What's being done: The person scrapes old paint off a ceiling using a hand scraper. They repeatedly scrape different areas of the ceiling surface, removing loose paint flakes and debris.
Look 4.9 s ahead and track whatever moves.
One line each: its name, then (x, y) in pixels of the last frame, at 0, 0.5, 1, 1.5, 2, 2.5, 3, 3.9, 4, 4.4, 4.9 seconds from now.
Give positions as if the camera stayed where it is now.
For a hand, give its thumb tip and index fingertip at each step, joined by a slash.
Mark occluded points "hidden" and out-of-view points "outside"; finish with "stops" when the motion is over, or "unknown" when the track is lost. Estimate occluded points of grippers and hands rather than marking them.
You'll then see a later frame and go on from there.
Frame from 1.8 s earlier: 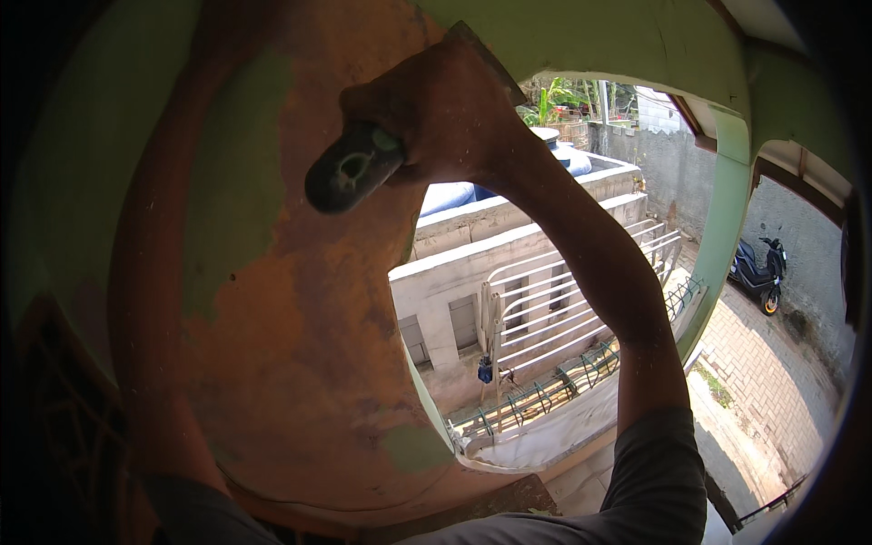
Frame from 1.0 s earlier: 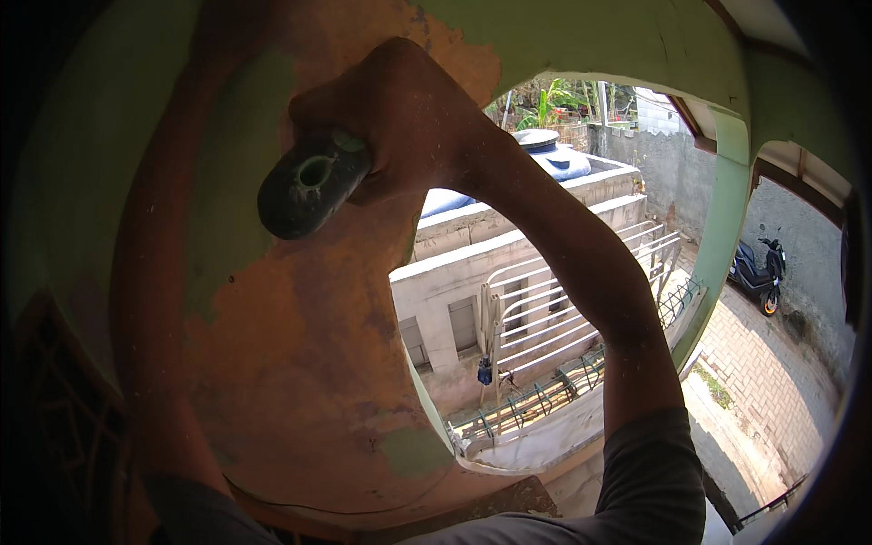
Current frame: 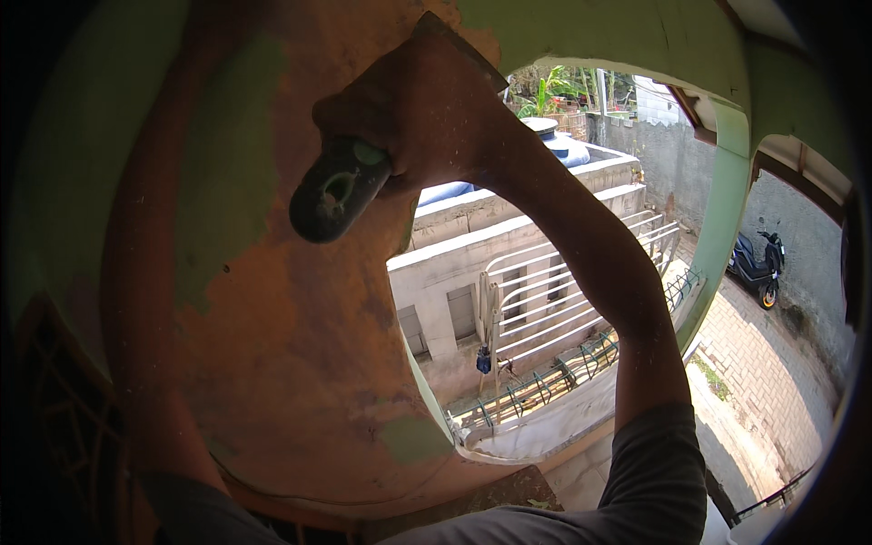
paint scraper with green-black handle: (381, 134) (395, 125) (382, 153) (425, 94) (401, 114) (429, 45) (389, 101) (349, 117) (371, 38) (384, 19) (325, 56)
right hand: (369, 144)/(351, 114) (374, 148)/(360, 118) (359, 202)/(345, 168) (393, 138)/(376, 104) (372, 131)/(349, 104) (387, 84)/(378, 59) (372, 109)/(341, 79) (344, 132)/(325, 111) (357, 91)/(341, 69) (343, 95)/(312, 71) (322, 93)/(302, 74)

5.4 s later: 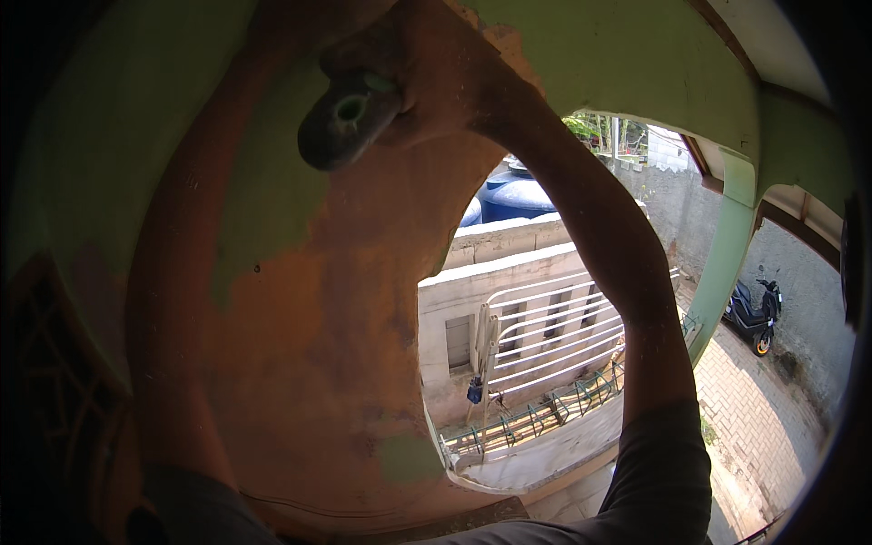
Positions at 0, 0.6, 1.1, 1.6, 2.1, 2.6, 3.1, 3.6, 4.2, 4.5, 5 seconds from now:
paint scraper with green-black handle: (381, 89) (375, 53) (466, 22) (528, 481) (475, 478) (344, 507) (363, 517) (412, 493) (478, 39) (522, 55) (480, 73)
left hand: outside outside outside (647, 360)/(673, 311) outside (341, 534)/(341, 495) (344, 539)/(346, 521) (409, 518)/(410, 483) outside (269, 5)/outside unknown
right hand: (347, 110)/(326, 76) (368, 42)/(362, 16) (414, 35)/(430, 9) (502, 482)/(514, 481) (471, 481)/(461, 480) (336, 514)/(339, 507) (343, 524)/(351, 504) (445, 476)/(438, 481) outside/(618, 44) outside/(616, 59) outside/(577, 52)

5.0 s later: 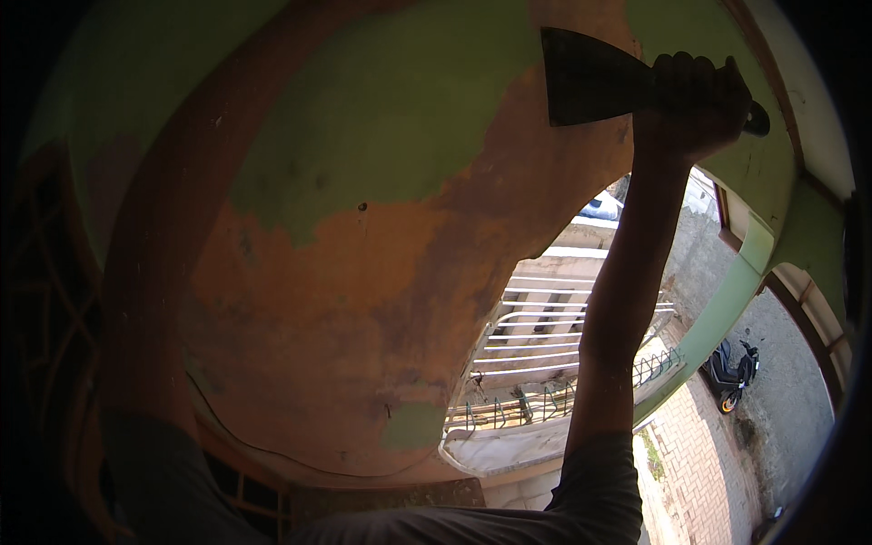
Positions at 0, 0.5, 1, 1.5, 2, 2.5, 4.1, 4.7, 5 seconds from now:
paint scraper with green-black handle: (649, 89) (675, 93) (668, 94) (641, 289) (457, 482) (463, 467) (310, 436) (206, 354) (116, 232)
right hand: (742, 73)/(727, 113) (752, 73)/(739, 113) (746, 70)/(734, 114) (745, 307)/(709, 334) (482, 477)/(460, 476) (540, 454)/(496, 458) (319, 460)/(320, 447) (229, 413)/(218, 376) (135, 297)/(116, 248)

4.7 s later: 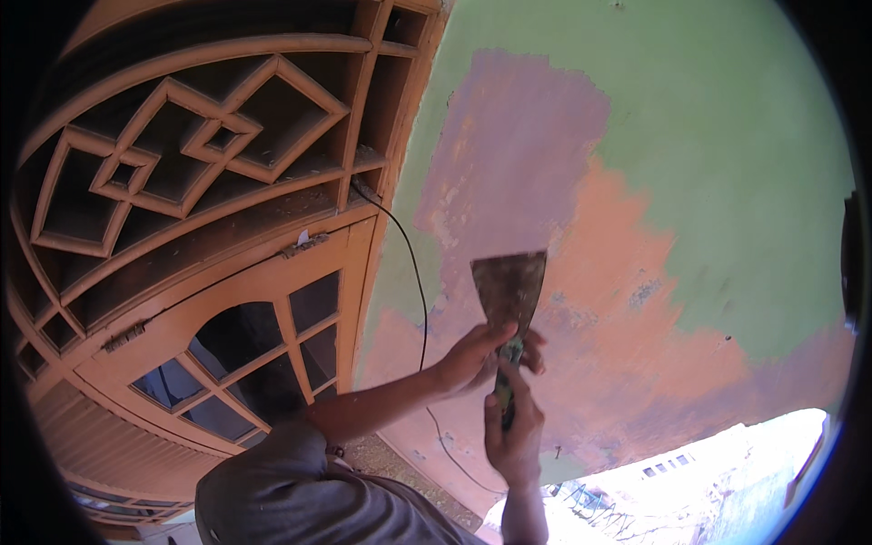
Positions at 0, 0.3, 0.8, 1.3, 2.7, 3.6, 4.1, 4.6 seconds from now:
paint scraper with green-black handle: (510, 341) (516, 179) (496, 126) (492, 117) (498, 113) (503, 106) (499, 115) (509, 97)
left hand: (507, 322)/(539, 346) (515, 145)/(549, 172) (497, 96)/(528, 120) (497, 86)/(523, 104) (500, 82)/(529, 103) (505, 79)/(534, 102) (504, 87)/(529, 99) (514, 71)/(534, 82)
right hand: (489, 398)/(504, 364) (507, 259)/(523, 203) (482, 184)/(507, 141) (475, 171)/(497, 130) (482, 165)/(506, 126) (480, 158)/(508, 118) (474, 161)/(500, 130) (483, 144)/(510, 112)

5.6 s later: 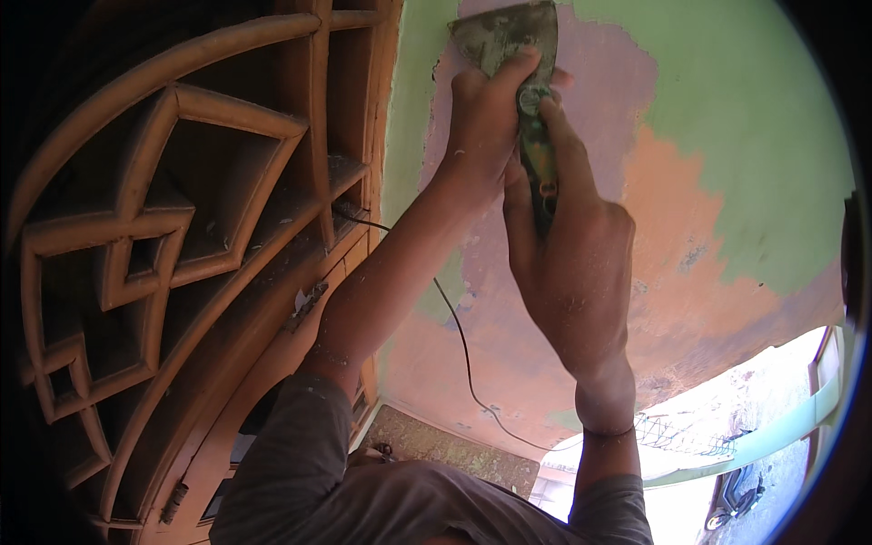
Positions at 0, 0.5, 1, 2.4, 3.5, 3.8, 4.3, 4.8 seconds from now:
paint scraper with green-black handle: (533, 94) (542, 57) (529, 97) (524, 96) (517, 61) (512, 47) (552, 112) (585, 146)
left hand: (528, 47)/(554, 64) (537, 21)/(557, 39) (525, 44)/(549, 59) (509, 49)/(547, 71) (504, 26)/(541, 46) (504, 12)/(531, 31) (509, 59)/(573, 70) (490, 183)/(501, 159)
right hand: (519, 166)/(545, 109) (535, 140)/(561, 81) (525, 167)/(547, 111) (529, 175)/(542, 109) (521, 128)/(535, 80) (507, 118)/(525, 66) (600, 184)/(614, 139) (601, 212)/(600, 173)

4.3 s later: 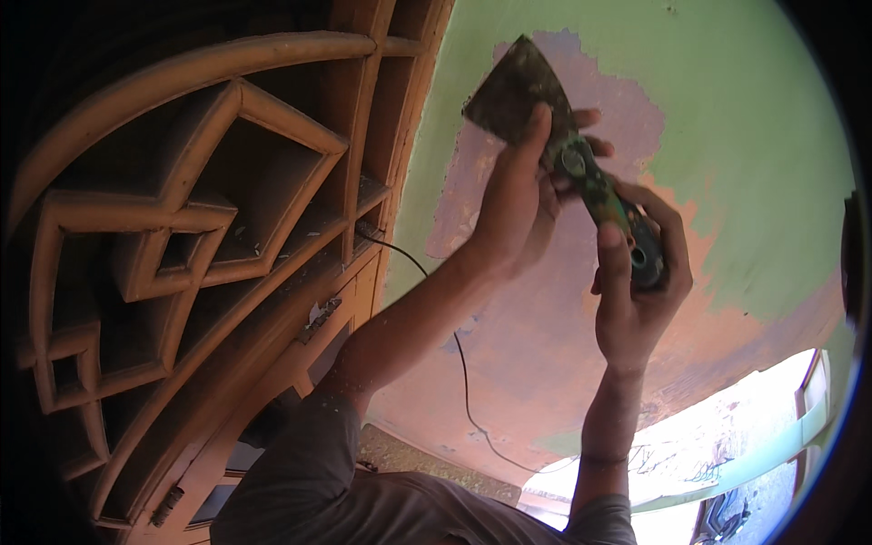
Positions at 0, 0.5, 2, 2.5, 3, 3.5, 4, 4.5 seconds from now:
paint scraper with green-black handle: (570, 157) (594, 188) (543, 105) (534, 109) (540, 125) (542, 87) (566, 91) (534, 436)
left hand: (536, 106)/(589, 118) (505, 216)/(512, 193) (528, 89)/(552, 62) (513, 98)/(538, 67) (521, 107)/(550, 81) (530, 80)/(560, 48) (521, 58)/(553, 15) (488, 447)/(505, 431)
right hand: (607, 223)/(621, 184) (604, 247)/(605, 212) (556, 153)/(554, 124) (558, 142)/(553, 111) (549, 146)/(552, 122) (555, 145)/(551, 114) (554, 107)/(550, 71) (575, 446)/(572, 444)

